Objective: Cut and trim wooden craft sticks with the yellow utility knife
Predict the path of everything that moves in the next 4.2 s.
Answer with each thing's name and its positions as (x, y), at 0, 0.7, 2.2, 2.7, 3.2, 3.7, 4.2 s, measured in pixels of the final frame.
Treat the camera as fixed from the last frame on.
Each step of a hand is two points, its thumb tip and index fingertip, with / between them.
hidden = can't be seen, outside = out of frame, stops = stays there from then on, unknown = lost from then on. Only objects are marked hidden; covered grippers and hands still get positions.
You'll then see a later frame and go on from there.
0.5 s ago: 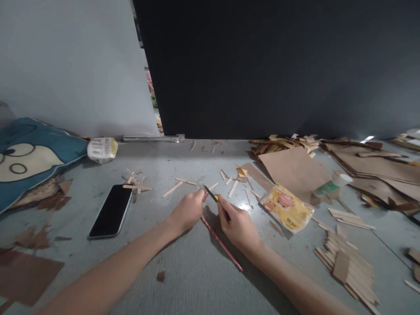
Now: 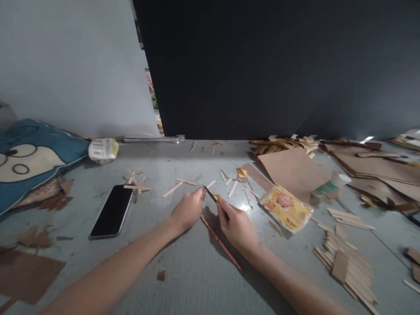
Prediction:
wooden craft stick: (209, 186) (208, 186) (195, 175) (209, 183) (208, 184) (208, 185) (202, 177)
left hand: (203, 192)/(205, 201) (203, 192)/(204, 200) (191, 176)/(191, 190) (205, 189)/(204, 199) (203, 191)/(204, 199) (199, 196)/(202, 199) (201, 185)/(201, 194)

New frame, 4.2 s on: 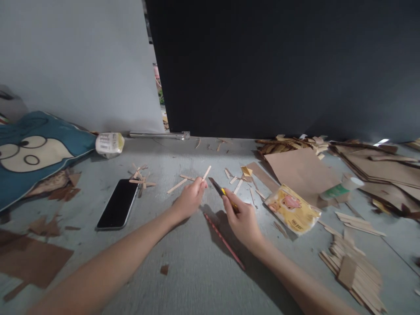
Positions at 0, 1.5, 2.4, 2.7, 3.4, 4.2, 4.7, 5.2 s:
wooden craft stick: (206, 174) (209, 177) (212, 179) (212, 181) (214, 186) stops
right hand: (224, 199)/(218, 192) (225, 198)/(218, 191) (222, 199)/(215, 195) (221, 200)/(214, 195) (222, 200)/(217, 209) stops

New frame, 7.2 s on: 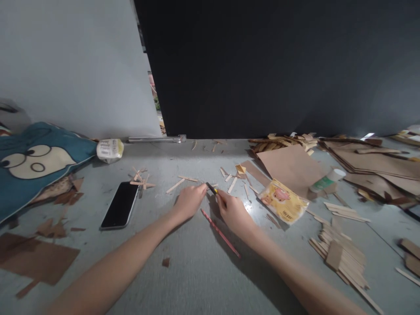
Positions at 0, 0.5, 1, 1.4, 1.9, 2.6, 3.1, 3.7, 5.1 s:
wooden craft stick: (212, 186) (200, 174) (210, 180) (210, 180) (209, 181) (206, 175) (207, 174) (209, 175) (204, 178)
left hand: (205, 189)/(204, 194) (195, 178)/(198, 185) (204, 184)/(204, 192) (204, 185)/(204, 193) (204, 186)/(204, 195) (202, 181)/(205, 187) (202, 181)/(202, 190) (203, 181)/(200, 192) (205, 183)/(199, 187)
right hand: (219, 198)/(216, 205) (219, 196)/(214, 195) (219, 196)/(214, 191) (219, 197)/(213, 190) (216, 193)/(210, 199) (219, 189)/(215, 187) (217, 196)/(211, 186) stops

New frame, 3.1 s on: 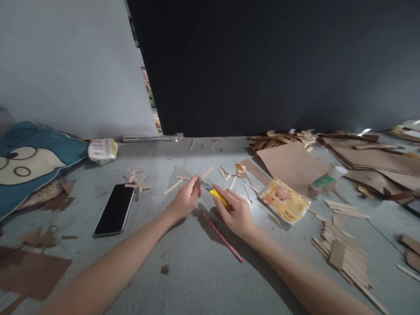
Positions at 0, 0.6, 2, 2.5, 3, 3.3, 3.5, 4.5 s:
wooden craft stick: (206, 174) (208, 176) (203, 179) (204, 185) (205, 183) (205, 183) (205, 185) (207, 187)
left hand: (201, 182)/(200, 191) (201, 182)/(199, 193) (204, 184)/(198, 188) (204, 191)/(197, 194) (205, 193)/(198, 192) (204, 191)/(198, 193) (204, 192)/(198, 193) (204, 201)/(201, 197)

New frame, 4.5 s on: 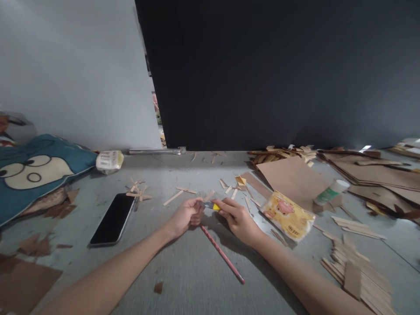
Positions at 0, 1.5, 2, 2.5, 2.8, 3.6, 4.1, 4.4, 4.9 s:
yellow utility knife: (216, 207) (230, 193) (220, 207) (220, 210) (221, 210) (222, 210) (221, 209) (221, 207) (218, 209)
left hand: (204, 212)/(201, 209) (204, 214)/(194, 217) (208, 213)/(201, 217) (206, 221)/(206, 218) (205, 224)/(205, 221) (211, 220)/(207, 221) (203, 224)/(202, 220) (206, 222)/(201, 219) (209, 210)/(201, 212)
right hand: (221, 209)/(207, 203) (235, 198)/(223, 189) (225, 208)/(211, 202) (225, 209)/(210, 205) (226, 210)/(210, 205) (226, 209)/(211, 206) (227, 208)/(212, 202) (226, 208)/(211, 202) (222, 210)/(211, 204)

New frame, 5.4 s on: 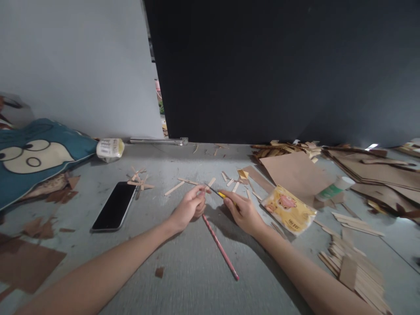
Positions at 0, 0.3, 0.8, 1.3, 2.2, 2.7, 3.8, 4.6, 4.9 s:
left hand: (209, 191)/(207, 195) (207, 188)/(204, 191) (204, 188)/(200, 191) (204, 188)/(200, 191) (204, 188)/(200, 191) (202, 187)/(198, 194) (204, 189)/(200, 194) stops

